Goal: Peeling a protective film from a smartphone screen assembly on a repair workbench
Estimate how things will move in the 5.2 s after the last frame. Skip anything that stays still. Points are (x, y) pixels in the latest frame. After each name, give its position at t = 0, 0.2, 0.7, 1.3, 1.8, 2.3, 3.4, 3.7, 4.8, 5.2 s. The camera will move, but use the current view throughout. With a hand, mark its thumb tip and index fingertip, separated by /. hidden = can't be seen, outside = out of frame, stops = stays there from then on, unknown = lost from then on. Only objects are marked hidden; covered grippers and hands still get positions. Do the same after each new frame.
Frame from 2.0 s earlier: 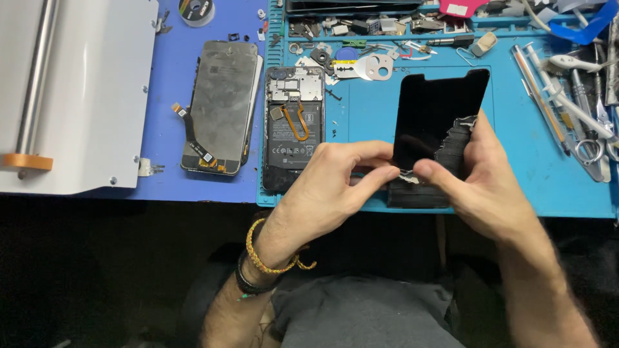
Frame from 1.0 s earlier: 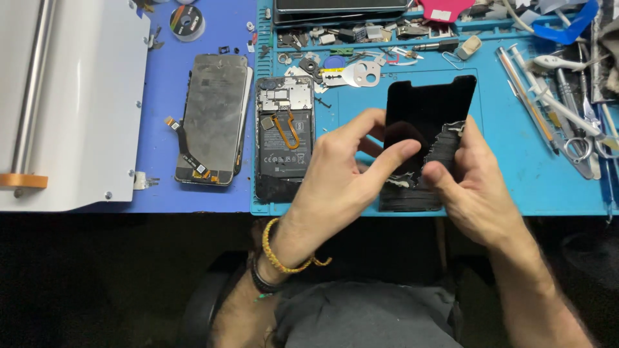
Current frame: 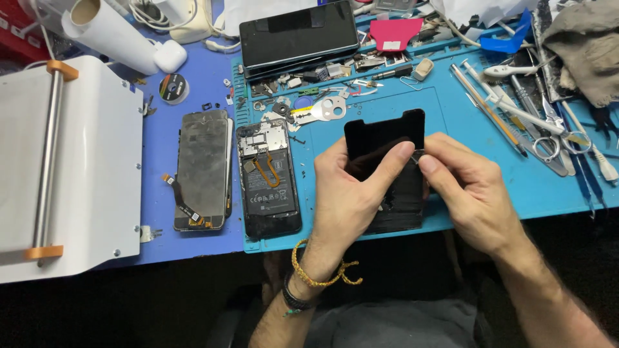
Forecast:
right hand: (425, 159)/(423, 179) (442, 142)/(428, 143) (420, 151)/(425, 157) (415, 143)/(423, 156) (436, 151)/(421, 159) (414, 156)/(417, 153) (438, 157)/(416, 153) (412, 149)/(417, 155) (424, 171)/(414, 150) (416, 157)/(410, 148)

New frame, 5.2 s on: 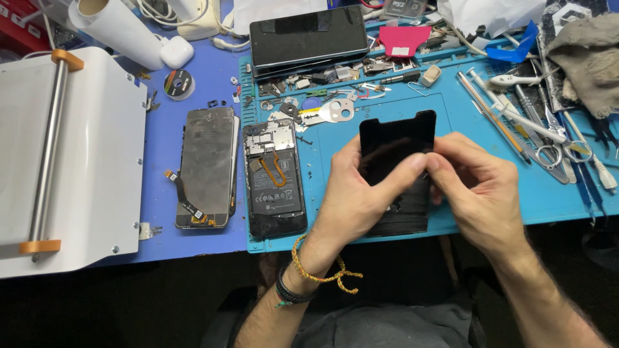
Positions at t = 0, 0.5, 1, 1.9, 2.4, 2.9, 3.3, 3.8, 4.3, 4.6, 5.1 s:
left hand: (419, 161)/(409, 141) (416, 167)/(408, 146) (418, 160)/(408, 142) (412, 162)/(405, 145) (408, 172)/(404, 145) (407, 166)/(399, 154) (403, 156)/(406, 137) (409, 168)/(403, 147) (407, 161)/(403, 145) (407, 173)/(402, 149) (409, 162)/(404, 144)
right hand: (427, 160)/(422, 151) (432, 152)/(427, 155) (429, 175)/(422, 157) (425, 173)/(418, 160) (418, 157)/(414, 143) (436, 159)/(418, 154) (416, 163)/(410, 146) (431, 155)/(422, 143) (421, 177)/(418, 143) (424, 158)/(423, 147) (422, 177)/(416, 153)

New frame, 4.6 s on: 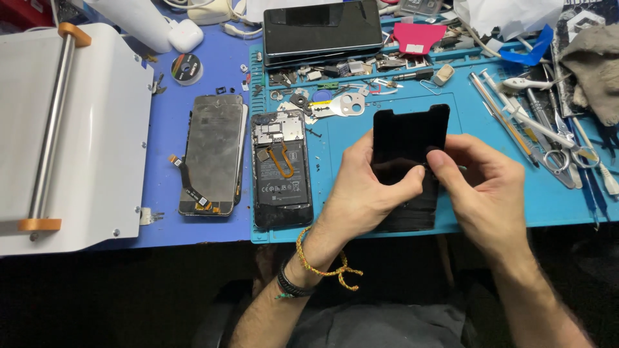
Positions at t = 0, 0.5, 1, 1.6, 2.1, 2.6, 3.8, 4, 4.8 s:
left hand: (420, 169)/(416, 144) (424, 157)/(420, 139) (419, 164)/(418, 142) (426, 164)/(417, 140) (421, 152)/(420, 135) (425, 166)/(417, 140) (431, 171)/(423, 159) (430, 172)/(421, 158) (434, 172)/(423, 152)
right hand: (436, 155)/(436, 144) (434, 174)/(429, 149) (429, 161)/(428, 152) (448, 164)/(437, 144) (444, 171)/(446, 143) (439, 165)/(445, 144) (446, 176)/(438, 185) (450, 180)/(435, 183) (463, 166)/(440, 180)

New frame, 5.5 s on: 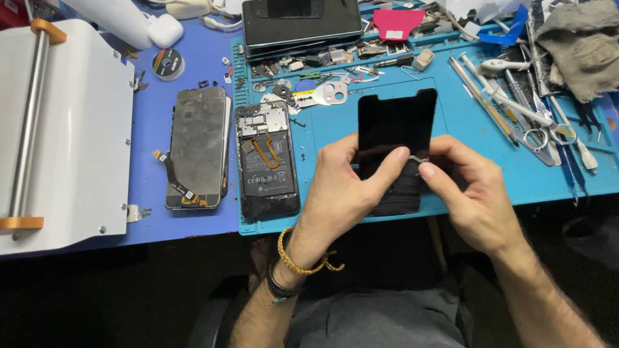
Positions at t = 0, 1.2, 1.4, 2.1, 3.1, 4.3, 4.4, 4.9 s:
left hand: (402, 151)/(398, 154) (393, 146)/(389, 162) (403, 151)/(399, 148) (394, 147)/(393, 155) (400, 156)/(389, 164) (398, 166)/(392, 155) (400, 165)/(395, 151) (402, 162)/(389, 164)
right hand: (426, 164)/(412, 157) (413, 157)/(414, 167) (412, 172)/(403, 156) (413, 165)/(407, 160) (415, 169)/(402, 158) (419, 151)/(420, 164) (418, 154)/(418, 163) (426, 163)/(421, 167)

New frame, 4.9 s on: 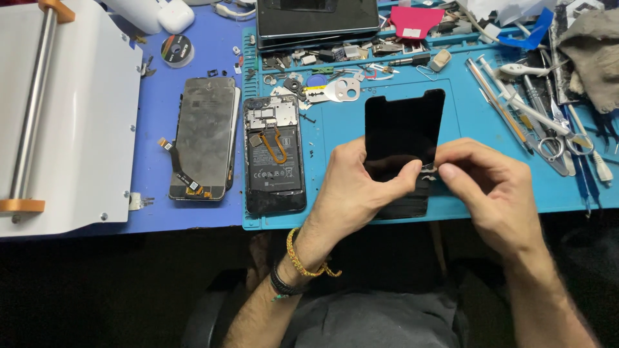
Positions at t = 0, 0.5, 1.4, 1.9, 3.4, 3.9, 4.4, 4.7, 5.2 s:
black notched smartphone screen panel: (400, 155) (408, 159) (404, 164) (405, 162) (423, 145) (417, 150) (405, 155) stops
left hand: (417, 165)/(403, 166) (423, 165)/(412, 163) (417, 169)/(410, 164) (418, 171)/(411, 168) (409, 179)/(401, 175) (395, 179)/(389, 175) (416, 175)/(404, 169) (414, 164)/(403, 155) (416, 177)/(408, 170)
right hand: (440, 166)/(435, 170) (432, 165)/(427, 167) (434, 175)/(424, 178) (431, 172)/(429, 182) (464, 166)/(460, 163) (449, 161)/(455, 161) (434, 163)/(442, 171) (424, 162)/(434, 171) (440, 163)/(438, 171)

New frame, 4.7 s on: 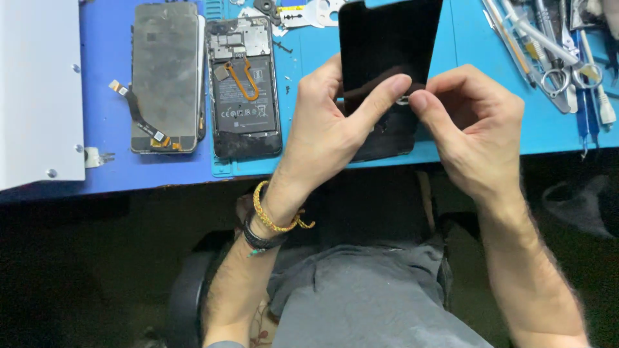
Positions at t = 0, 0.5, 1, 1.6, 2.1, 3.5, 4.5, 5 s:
left hand: (402, 84)/(389, 77) (404, 104)/(395, 98) (414, 89)/(400, 95) (419, 90)/(412, 90) (404, 95)/(398, 96) (402, 92)/(393, 92) (399, 102)/(400, 82) (397, 85)/(398, 81)
right hand: (414, 91)/(424, 102) (432, 91)/(429, 103) (424, 100)/(426, 103) (423, 98)/(418, 105) (421, 106)/(413, 106) (411, 114)/(402, 103) (418, 88)/(420, 114) (402, 116)/(400, 100)

